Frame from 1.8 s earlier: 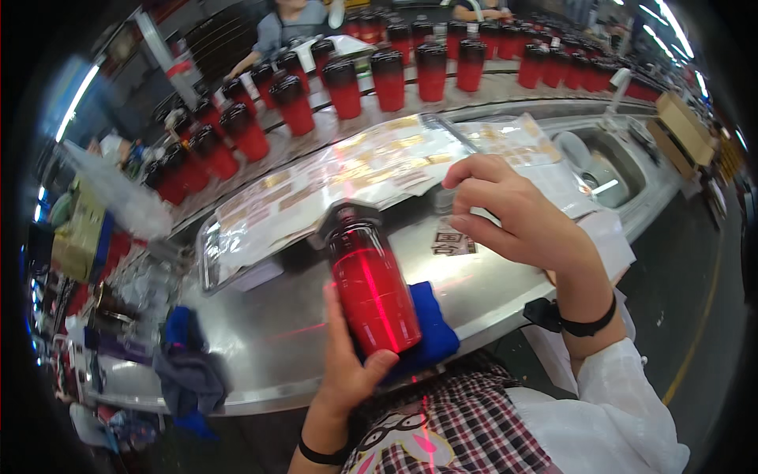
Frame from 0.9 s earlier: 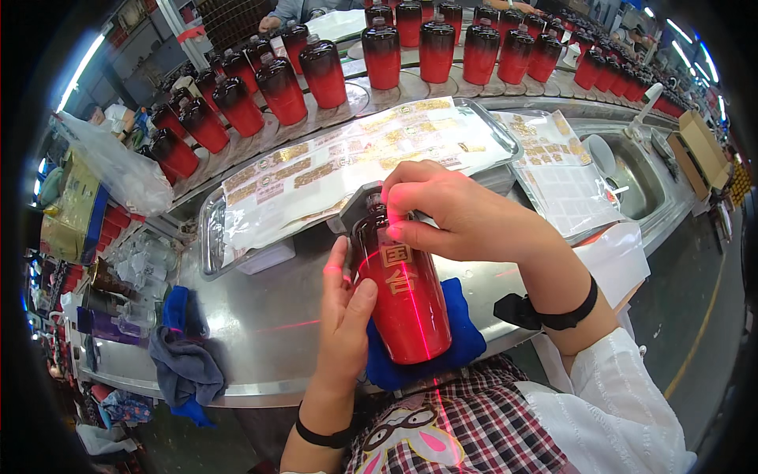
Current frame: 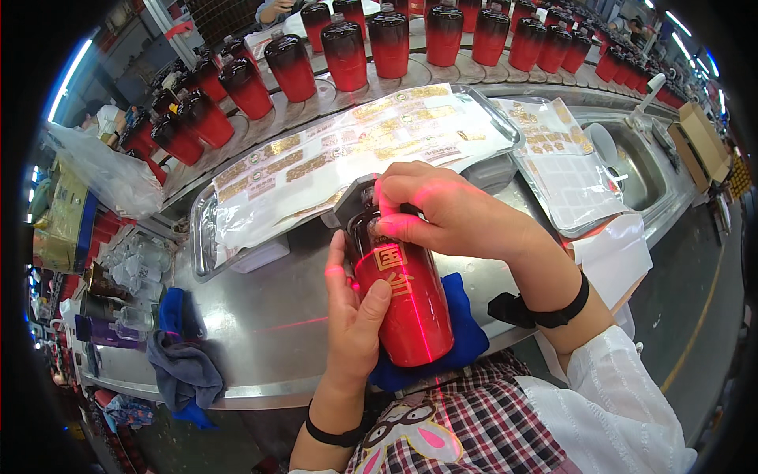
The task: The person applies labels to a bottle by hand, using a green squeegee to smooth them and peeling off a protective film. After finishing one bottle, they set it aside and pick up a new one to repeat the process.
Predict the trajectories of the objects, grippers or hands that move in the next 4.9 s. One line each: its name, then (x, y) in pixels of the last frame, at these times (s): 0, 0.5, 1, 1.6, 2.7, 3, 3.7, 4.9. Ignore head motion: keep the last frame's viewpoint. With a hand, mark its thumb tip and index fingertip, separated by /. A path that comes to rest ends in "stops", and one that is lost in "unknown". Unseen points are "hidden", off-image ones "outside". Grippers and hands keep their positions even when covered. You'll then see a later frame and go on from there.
left hand: (386, 280)/(345, 233) (386, 281)/(345, 233) (392, 282)/(348, 232) (393, 283)/(348, 236) (355, 234)/(354, 214) (365, 229)/(360, 213) (366, 232)/(362, 211) (417, 289)/(391, 217)

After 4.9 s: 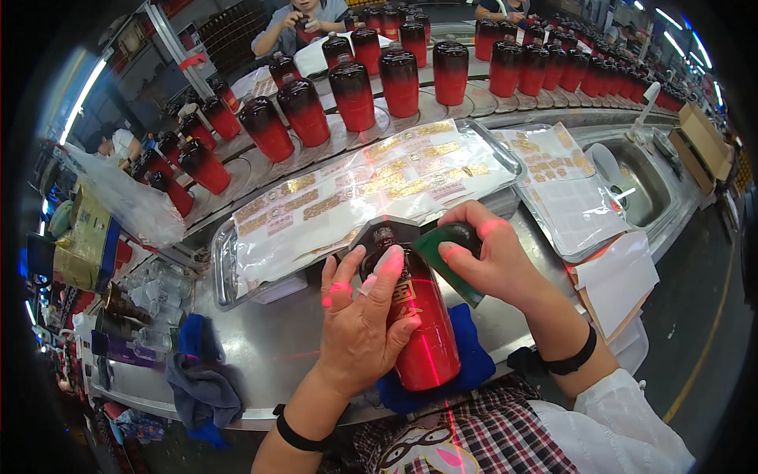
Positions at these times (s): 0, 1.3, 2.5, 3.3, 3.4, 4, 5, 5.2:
green squeegee: (448, 255) (400, 315) (461, 304) (445, 279) (443, 281) (545, 220) hidden hidden
left hand: (424, 320)/(399, 255) (390, 366)/(347, 324) (454, 390)/(413, 324) (432, 389)/(381, 316) (428, 387)/(384, 309) (423, 350)/(415, 295) (428, 399)/(421, 359) (420, 399)/(412, 362)
right hand: (442, 248)/(444, 226) (432, 358)/(430, 346) (454, 295)/(454, 289) (435, 269)/(436, 260) (440, 269)/(440, 262) (551, 215)/(535, 199) (509, 181)/(477, 173) (497, 191)/(465, 185)

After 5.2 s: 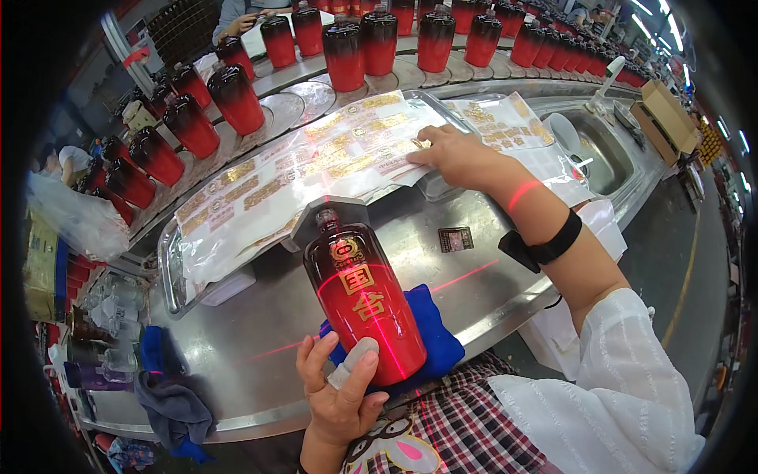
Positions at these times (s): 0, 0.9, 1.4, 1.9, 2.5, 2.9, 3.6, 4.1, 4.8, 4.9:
small gold text label: (420, 145) (410, 159) (417, 164) (381, 313) (399, 314) hidden hidden (390, 346) stops
left hand: (388, 393)/(374, 355) (386, 388)/(362, 348) (392, 385)/(369, 350) (351, 342)/(366, 299) (371, 314)/(366, 313) (330, 343)/(328, 336) (324, 333)/(319, 319) (372, 352)/(332, 320) (362, 348)/(321, 312) (366, 358)/(319, 312)
right hand: (451, 162)/(415, 157) (429, 176)/(408, 171) (428, 175)/(421, 169) (426, 315)/(417, 304) (426, 302)/(430, 292) (509, 143)/(512, 139) (478, 116)/(481, 112) (409, 345)/(416, 332) (414, 338)/(419, 321) (416, 338)/(419, 318)

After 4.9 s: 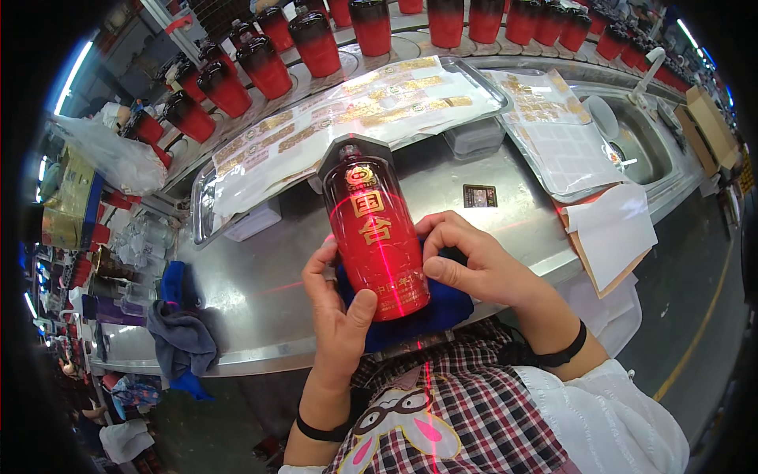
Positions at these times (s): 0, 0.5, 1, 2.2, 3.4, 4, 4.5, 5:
green squeegee: hidden hidden hidden hidden hidden hidden (451, 253) (438, 299)
left hand: (370, 291)/(333, 244) (376, 292)/(336, 238) (375, 292)/(332, 238) (382, 299)/(330, 238) (376, 294)/(332, 236) (374, 294)/(333, 235) (376, 289)/(336, 239) (376, 327)/(343, 292)
right hand: (423, 280)/(431, 263) (416, 288)/(432, 269) (418, 290)/(433, 269) (413, 293)/(431, 268) (413, 293)/(431, 268) (413, 292)/(432, 266) (443, 249)/(450, 228) (428, 303)/(422, 287)

